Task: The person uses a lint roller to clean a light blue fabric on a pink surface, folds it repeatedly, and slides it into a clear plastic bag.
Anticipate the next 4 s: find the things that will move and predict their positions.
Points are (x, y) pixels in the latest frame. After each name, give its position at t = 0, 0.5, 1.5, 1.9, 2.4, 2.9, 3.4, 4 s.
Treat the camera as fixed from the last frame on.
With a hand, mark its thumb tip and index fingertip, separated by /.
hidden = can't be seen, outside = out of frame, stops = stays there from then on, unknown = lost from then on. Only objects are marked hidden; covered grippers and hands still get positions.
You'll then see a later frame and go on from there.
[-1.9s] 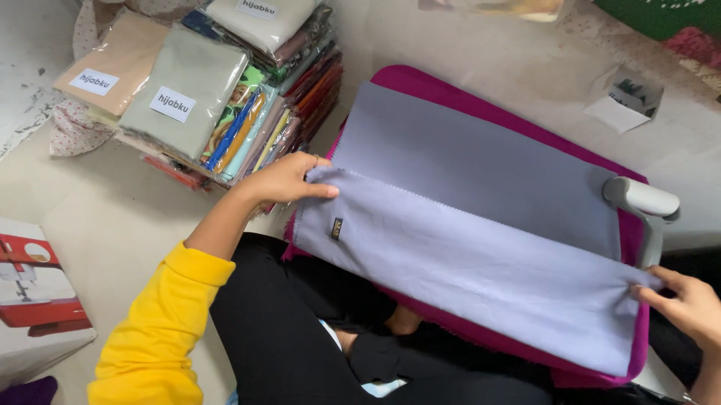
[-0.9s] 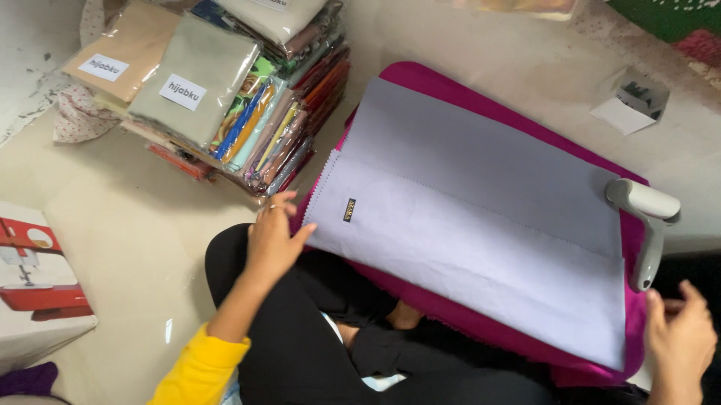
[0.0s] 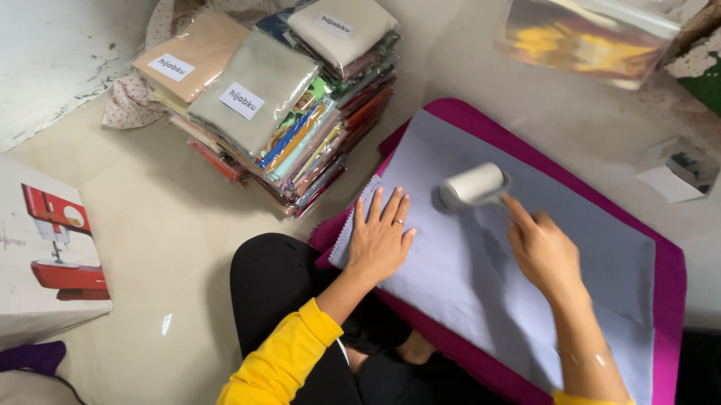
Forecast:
light blue fabric: (505, 253) (505, 253) (505, 253) (505, 253) (505, 253) (498, 271) (512, 271) (511, 286)
white and grey lint roller: (480, 192) (479, 189) (717, 300) outside outside outside stops
left hand: (414, 231)/(407, 196) (414, 233)/(406, 197) (512, 226)/(504, 188) (493, 197)/(489, 176) (439, 133)/(456, 125) (439, 134)/(452, 136) (447, 136)/(436, 136) (376, 283)/(379, 253)
right hand: (516, 229)/(509, 201) (502, 228)/(499, 200) (674, 341)/(693, 315) (684, 293)/(705, 271) (697, 317)/outside (635, 259)/(633, 213) (635, 245)/(646, 234) outside/(642, 392)

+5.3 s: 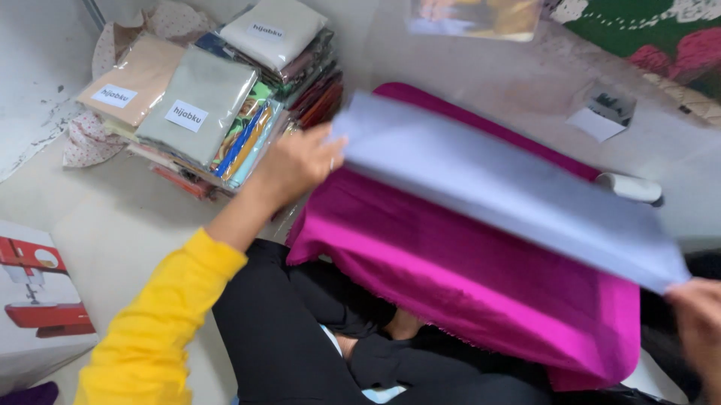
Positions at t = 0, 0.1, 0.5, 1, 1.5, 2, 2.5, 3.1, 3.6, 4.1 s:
light blue fabric: (507, 189) (479, 223) (466, 234) (479, 201) (480, 202) (466, 210) (467, 210) (466, 204) stops
left hand: (340, 156)/(345, 141) (328, 194)/(325, 191) (307, 192)/(334, 194) (362, 72)/(386, 64) (367, 102)/(382, 70) (369, 174)/(361, 157) (355, 163)/(353, 158) (344, 164)/(326, 149) (318, 208)/(311, 183) (368, 157)/(364, 125)
right hand: (679, 296)/(668, 293) (641, 326)/(628, 318) (629, 335)/(619, 324) (695, 212)/(688, 194) (638, 193)/(650, 170) (581, 266)/(578, 252) (617, 268)/(622, 261) (605, 269)/(634, 250) (608, 291)/(633, 270) (625, 227)/(649, 210)

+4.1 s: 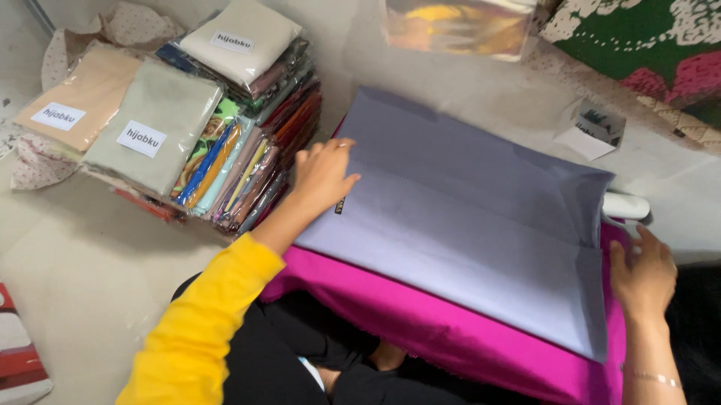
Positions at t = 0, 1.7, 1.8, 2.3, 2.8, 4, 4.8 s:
light blue fabric: (462, 219) (467, 253) (466, 260) (461, 261) (459, 261) (450, 242) (450, 242)
white and grey lint roller: (627, 215) (627, 215) (627, 215) (627, 215) (627, 215) (572, 284) (581, 345)
left hand: (357, 176)/(352, 143) (315, 203)/(330, 201) (308, 238)/(321, 235) (307, 253)/(309, 252) (314, 252)/(305, 247) (386, 259)/(371, 191) (393, 260)/(378, 190)
right hand: (618, 244)/(641, 226) (684, 320)/(682, 314) (648, 349)/(649, 340) (615, 365)/(615, 351) (641, 362)/(628, 341) (581, 317)/(586, 285) (576, 392)/(593, 354)

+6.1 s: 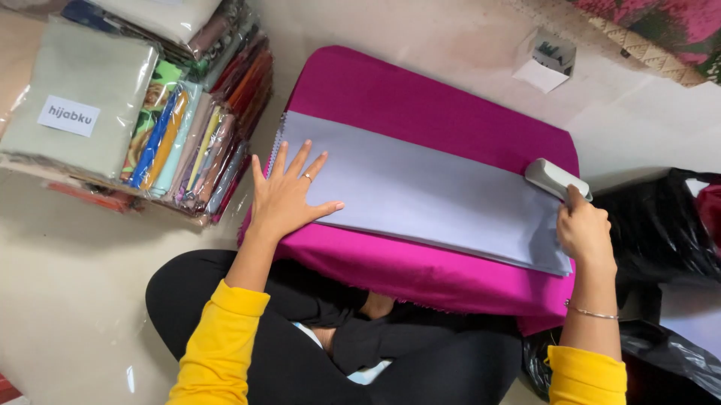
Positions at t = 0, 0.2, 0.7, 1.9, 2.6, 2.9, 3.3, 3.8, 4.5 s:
white and grey lint roller: (561, 188) (556, 227) (567, 257) (514, 202) (504, 209) (490, 175) (469, 218) (444, 222) (340, 141)
left hand: (342, 205)/(326, 153) (342, 205)/(325, 152) (342, 206)/(324, 153) (337, 218)/(316, 150) (334, 217)/(315, 150) (332, 217)/(312, 151) (320, 188)/(310, 153) (310, 188)/(301, 153) (278, 184)/(271, 154)
right hand: (566, 209)/(566, 192) (556, 257)/(562, 232) (574, 300)/(581, 265) (517, 234)/(520, 207) (503, 245)/(508, 219) (489, 205)/(492, 183) (470, 257)/(474, 225) (449, 264)/(452, 227) (378, 160)/(355, 136)

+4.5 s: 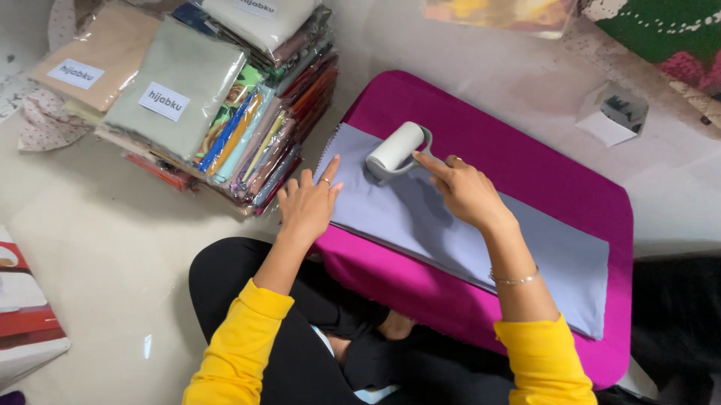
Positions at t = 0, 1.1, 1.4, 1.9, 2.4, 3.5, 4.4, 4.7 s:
light blue fabric: (462, 225) (462, 225) (462, 225) (462, 225) (462, 225) (462, 225) (538, 224) (513, 245)
white and grey lint roller: (403, 155) (388, 196) (547, 277) (441, 177) (596, 238) (621, 212) (627, 208) (627, 208)
left hand: (338, 185)/(336, 157) (308, 188)/(301, 180) (312, 186)/(305, 176) (386, 173)/(382, 145) (396, 179)/(382, 145) (390, 187)/(373, 145) (357, 128)/(356, 131) (366, 101)/(357, 95)
right hand: (436, 179)/(418, 153) (440, 214)/(413, 197) (597, 312)/(576, 283) (459, 212)/(446, 185) (590, 270)/(592, 245) (605, 238)/(626, 215) (649, 296)/(644, 279) (657, 282)/(655, 274)

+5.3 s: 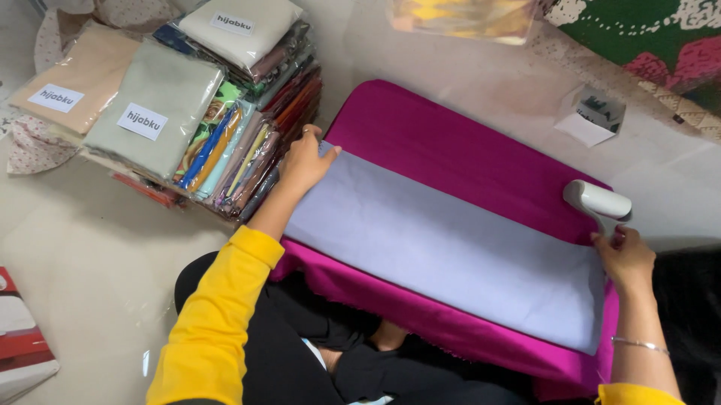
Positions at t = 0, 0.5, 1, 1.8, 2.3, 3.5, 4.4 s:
white and grey lint roller: (602, 209) (509, 244) (349, 167) (430, 180) (534, 259) (592, 345) (623, 226)
left hand: (337, 150)/(318, 138) (317, 171)/(312, 155) (311, 165)/(305, 155) (371, 183)/(373, 160) (380, 193)/(376, 159) (378, 192)/(374, 159) (390, 194)/(384, 166)
right hand: (599, 234)/(619, 231) (551, 280)/(540, 250) (380, 191)/(366, 174) (442, 211)/(438, 188) (530, 290)/(539, 262) (575, 386)/(597, 355) (588, 286)/(615, 269)

